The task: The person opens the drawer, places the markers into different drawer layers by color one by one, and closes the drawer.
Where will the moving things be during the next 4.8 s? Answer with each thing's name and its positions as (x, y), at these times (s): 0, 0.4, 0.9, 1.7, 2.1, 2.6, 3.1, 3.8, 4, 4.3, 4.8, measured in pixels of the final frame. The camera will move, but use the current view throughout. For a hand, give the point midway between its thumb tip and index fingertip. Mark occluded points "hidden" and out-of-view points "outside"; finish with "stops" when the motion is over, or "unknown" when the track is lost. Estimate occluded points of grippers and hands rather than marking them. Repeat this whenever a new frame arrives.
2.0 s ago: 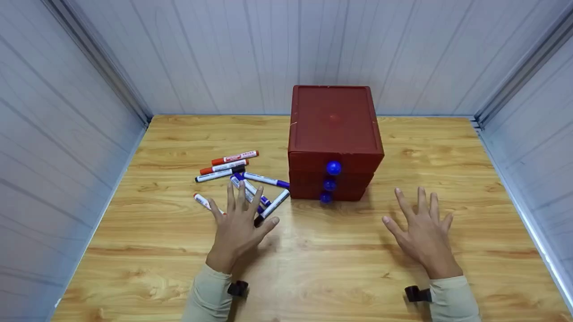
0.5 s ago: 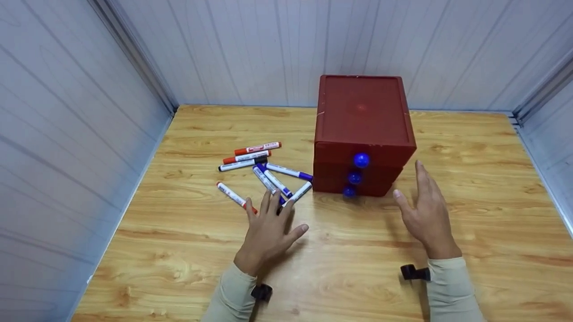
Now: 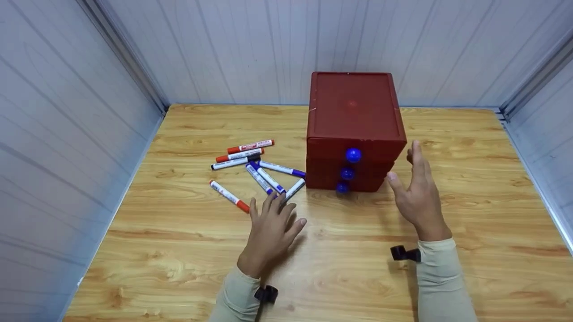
left hand: (297, 211) (297, 212) (313, 207) (331, 196) (333, 193) (339, 191) (344, 190) (345, 197) stops
right hand: (399, 156) (395, 146) (387, 146) stops

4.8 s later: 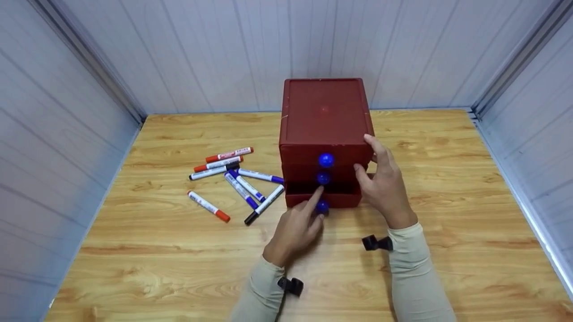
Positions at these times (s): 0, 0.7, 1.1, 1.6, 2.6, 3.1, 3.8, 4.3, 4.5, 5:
red plastic drawer with blue knob: (323, 197) (322, 201) (323, 203) (323, 208) (322, 217) stops
left hand: (321, 201) (320, 207) (320, 214) (320, 224) (317, 237) (319, 242) (318, 243) (318, 246) (318, 247) (305, 234)

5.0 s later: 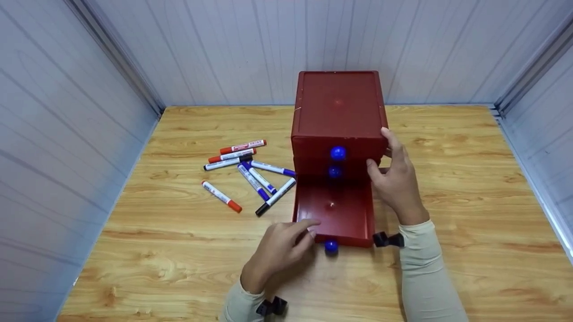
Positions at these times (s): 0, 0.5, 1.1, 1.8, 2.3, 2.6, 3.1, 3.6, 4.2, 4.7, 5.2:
white marker with black cap: (276, 197) (276, 197) (276, 197) (281, 193) (281, 194) (282, 194) (280, 194) (277, 190) (277, 183) (277, 182) (274, 177)
left hand: (315, 226) (288, 205) (275, 192) (273, 195) (275, 196) (276, 198) (275, 195) (274, 191) (270, 184) stops

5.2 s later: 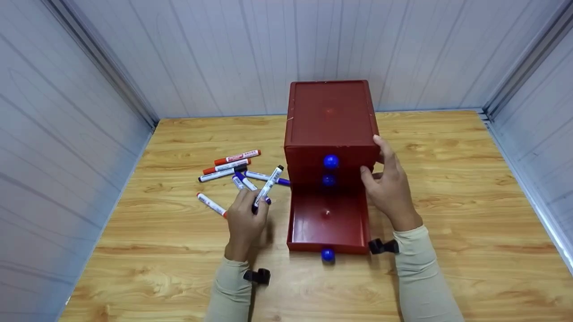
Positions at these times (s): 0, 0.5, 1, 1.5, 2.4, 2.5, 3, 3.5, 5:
white marker with black cap: (268, 187) (279, 194) (290, 198) (302, 201) (323, 207) (324, 208) (325, 211) (326, 211) (322, 227)
left hand: (260, 195) (273, 198) (285, 202) (300, 202) (315, 210) (316, 212) (317, 216) (317, 217) (310, 204)

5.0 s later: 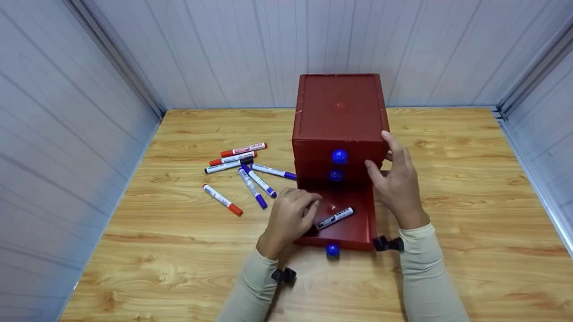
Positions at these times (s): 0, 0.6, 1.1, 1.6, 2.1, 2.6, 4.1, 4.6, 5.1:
left hand: (316, 199) (287, 192) (256, 181) (237, 179) (229, 172) (228, 169) (226, 175) (227, 173) (233, 167)

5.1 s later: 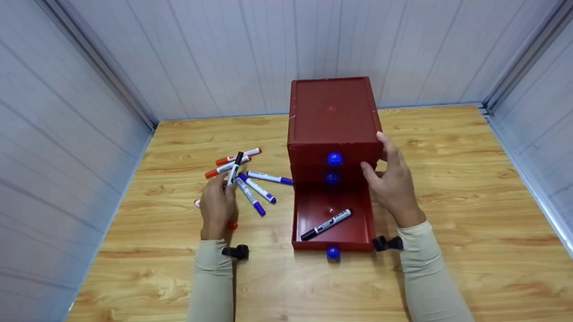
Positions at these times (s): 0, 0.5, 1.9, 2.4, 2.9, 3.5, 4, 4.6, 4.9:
white marker with black cap: (234, 172) (236, 167) (246, 179) (255, 186) (261, 190) (274, 191) (290, 188) (311, 193) (318, 198)
left hand: (229, 176) (231, 174) (252, 184) (262, 190) (268, 193) (280, 195) (295, 194) (310, 199) (315, 201)

